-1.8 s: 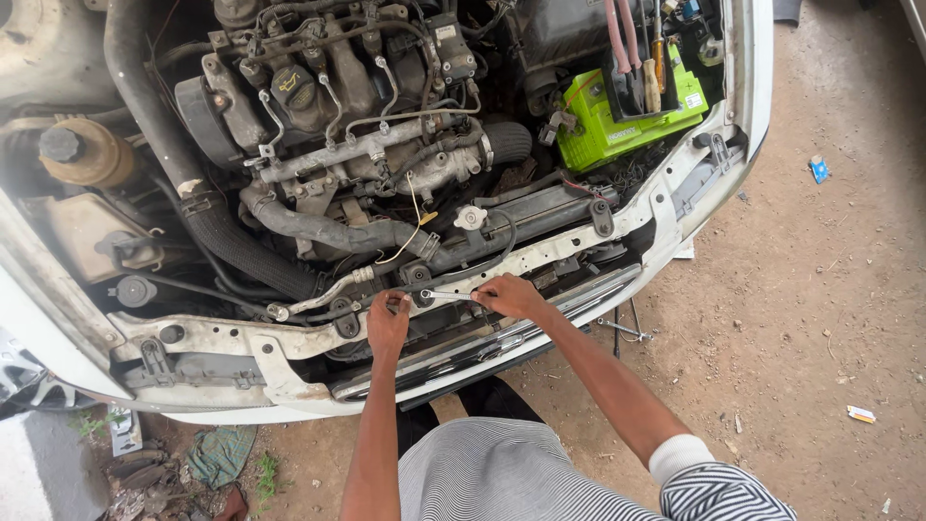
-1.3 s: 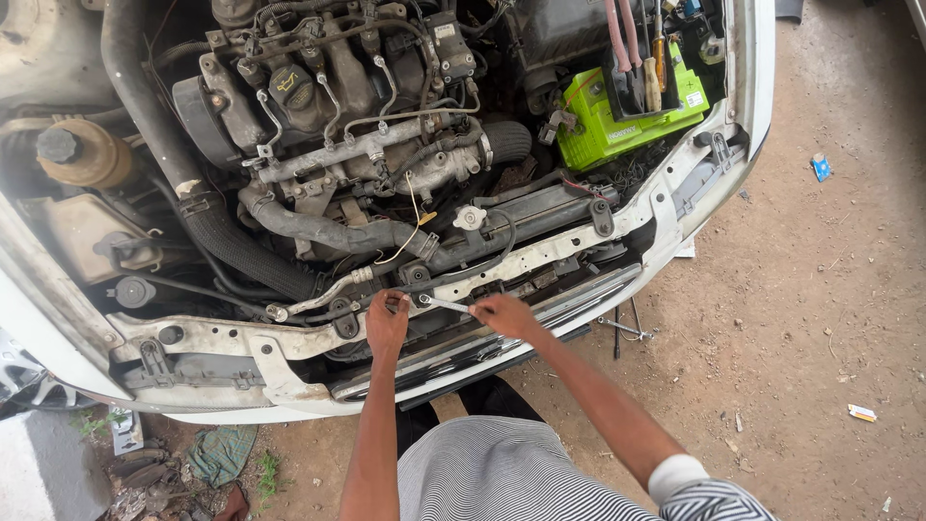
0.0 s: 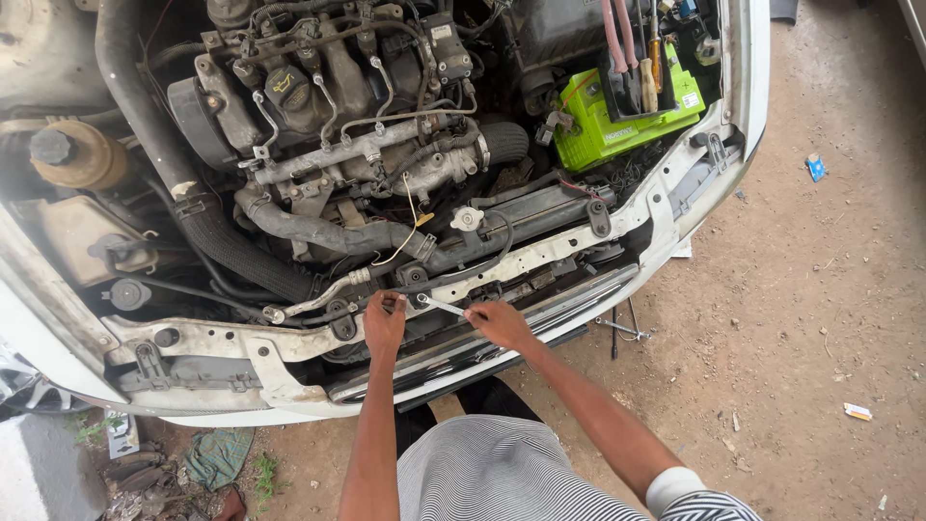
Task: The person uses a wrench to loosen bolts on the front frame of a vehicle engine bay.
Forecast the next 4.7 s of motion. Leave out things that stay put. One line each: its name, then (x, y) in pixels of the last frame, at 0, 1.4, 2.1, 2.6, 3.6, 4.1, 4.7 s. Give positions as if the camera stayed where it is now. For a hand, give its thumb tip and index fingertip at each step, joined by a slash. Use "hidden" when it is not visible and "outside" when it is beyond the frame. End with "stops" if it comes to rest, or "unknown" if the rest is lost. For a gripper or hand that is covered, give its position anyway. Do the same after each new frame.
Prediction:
silver wrench: (456, 311) (452, 322) (459, 310) (409, 336) (461, 303) (456, 306) (424, 344)
right hand: (466, 312)/(476, 325) (462, 334)/(462, 344) (470, 312)/(485, 322) (393, 355)/(390, 356) (472, 303)/(488, 314) (466, 305)/(481, 316) (418, 359)/(416, 362)

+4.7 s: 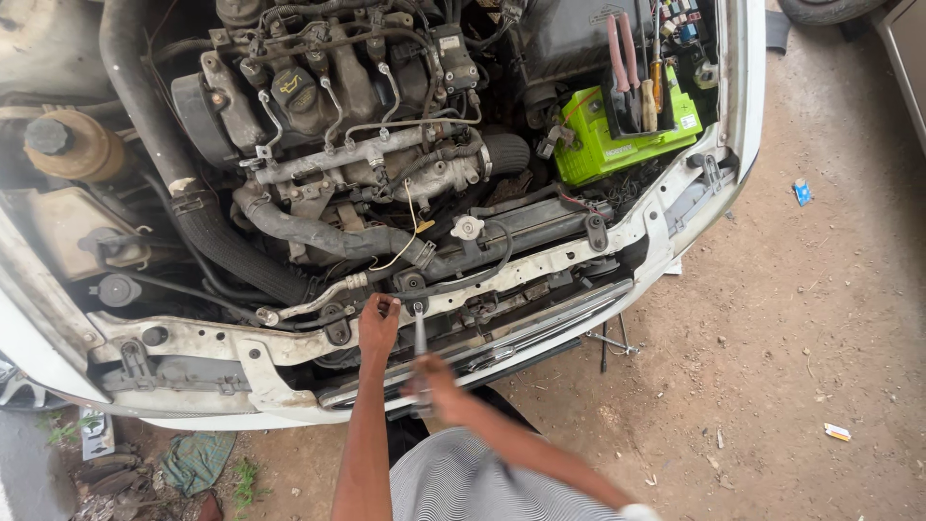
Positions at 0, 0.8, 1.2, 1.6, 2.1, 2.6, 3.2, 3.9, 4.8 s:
silver wrench: (420, 347) (447, 328) (457, 308) (460, 304) (456, 306) (402, 351) (441, 324) (453, 312) (453, 320)
right hand: (413, 362)/(411, 365) (458, 333)/(465, 340) (475, 312)/(476, 310) (474, 308)/(485, 313) (470, 308)/(480, 316) (391, 361)/(387, 361) (450, 335)/(453, 346) (465, 314)/(477, 324) (464, 328)/(468, 339)

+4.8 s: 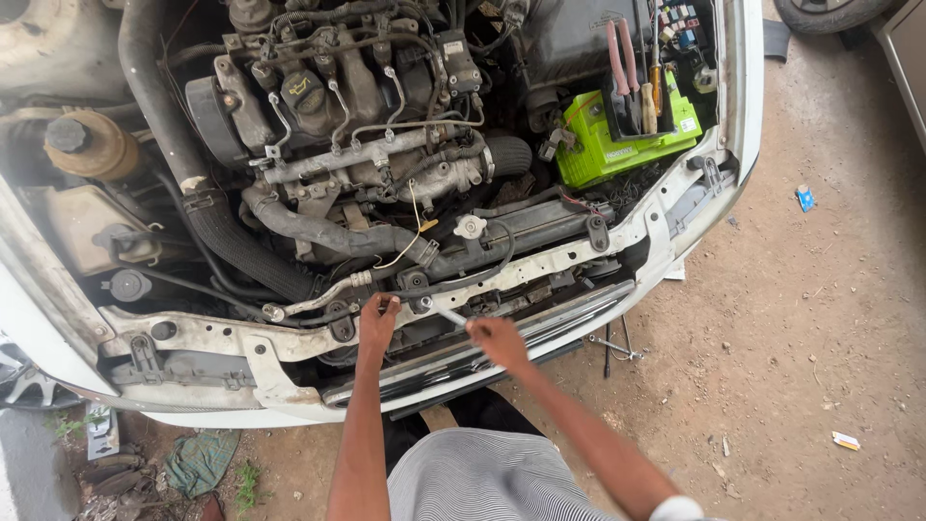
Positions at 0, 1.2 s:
silver wrench: (456, 318) (400, 353)
right hand: (467, 326)/(471, 338) (392, 362)/(388, 360)

